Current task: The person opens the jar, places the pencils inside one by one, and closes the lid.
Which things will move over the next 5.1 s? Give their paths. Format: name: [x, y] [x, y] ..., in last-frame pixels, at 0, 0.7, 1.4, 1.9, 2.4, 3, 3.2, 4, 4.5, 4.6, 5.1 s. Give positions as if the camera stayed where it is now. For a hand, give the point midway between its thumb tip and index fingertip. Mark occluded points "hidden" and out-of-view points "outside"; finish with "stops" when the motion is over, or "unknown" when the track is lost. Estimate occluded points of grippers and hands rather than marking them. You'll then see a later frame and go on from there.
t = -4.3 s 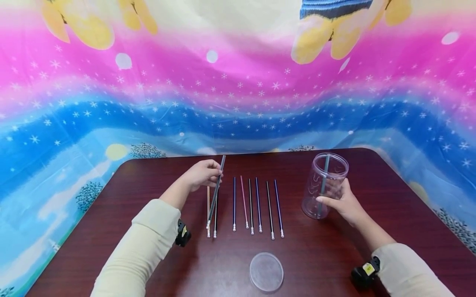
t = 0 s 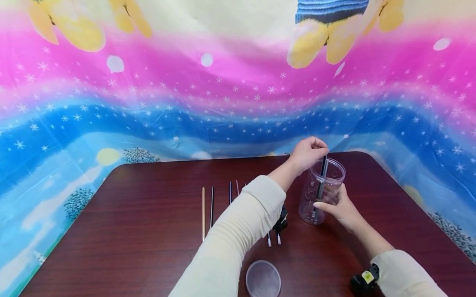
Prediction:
left hand: [332, 149] [325, 147] [299, 152] [264, 161] [237, 172] [214, 186] [209, 190] [206, 202] stops

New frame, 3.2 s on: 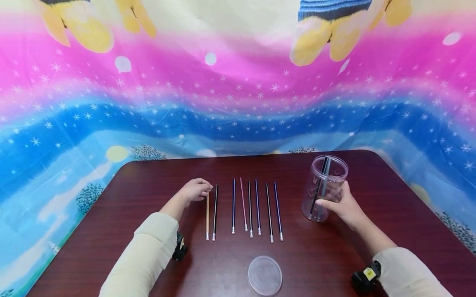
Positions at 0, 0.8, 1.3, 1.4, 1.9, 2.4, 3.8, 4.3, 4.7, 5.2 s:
yellow pencil: [207, 213] [207, 213] [208, 212] [208, 212] [203, 213] [202, 212] [232, 184] [258, 166] [275, 150] [301, 129]
left hand: [213, 187] [210, 198] [211, 200] [211, 200] [208, 199] [208, 200] [239, 165] [265, 146] [281, 130] [302, 107]

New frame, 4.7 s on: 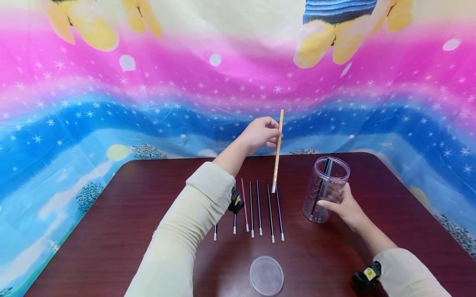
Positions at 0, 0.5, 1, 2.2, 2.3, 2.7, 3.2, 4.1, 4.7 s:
yellow pencil: [278, 151] [306, 130] [324, 129] [332, 160] [332, 160] [328, 163] [324, 187] stops
left hand: [284, 130] [306, 108] [326, 108] [341, 144] [341, 145] [337, 146] [338, 146] [324, 147] [291, 155]

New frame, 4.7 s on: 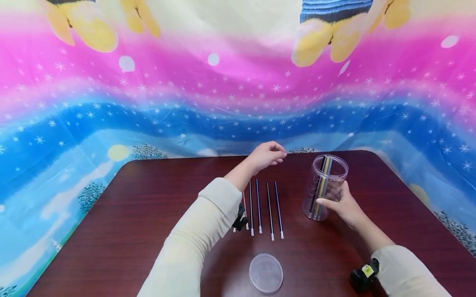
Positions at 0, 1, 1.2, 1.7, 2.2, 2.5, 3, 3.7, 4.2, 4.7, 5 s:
black pencil with silver stripes: [213, 204] [213, 204] [213, 204] [213, 204] [213, 204] [213, 204] [210, 205] [211, 207] [204, 210] [210, 195] [222, 191]
left hand: [289, 153] [237, 169] [232, 174] [221, 185] [217, 196] [219, 198] [220, 200] [218, 201] [216, 199] [218, 184] [227, 180]

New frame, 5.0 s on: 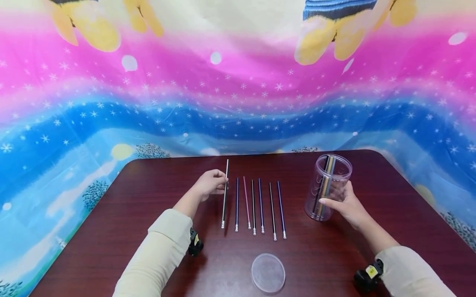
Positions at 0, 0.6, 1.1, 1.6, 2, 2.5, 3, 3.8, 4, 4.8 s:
black pencil with silver stripes: [225, 194] [242, 182] [261, 165] [287, 145] [307, 131] [321, 123] [324, 138] [326, 157] [326, 158] [321, 180]
left hand: [229, 180] [247, 167] [268, 150] [294, 130] [313, 113] [326, 107] [333, 122] [334, 145] [334, 146] [341, 149]

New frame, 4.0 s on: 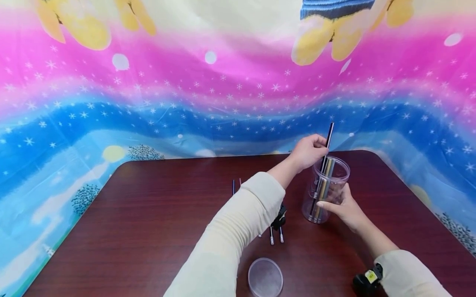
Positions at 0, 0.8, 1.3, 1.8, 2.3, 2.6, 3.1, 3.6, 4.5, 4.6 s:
black pencil with silver stripes: [324, 160] [318, 182] stops
left hand: [332, 148] [339, 150] [339, 154] [340, 155] [339, 156] [340, 159] [330, 151] [302, 157] [250, 179] [246, 183]

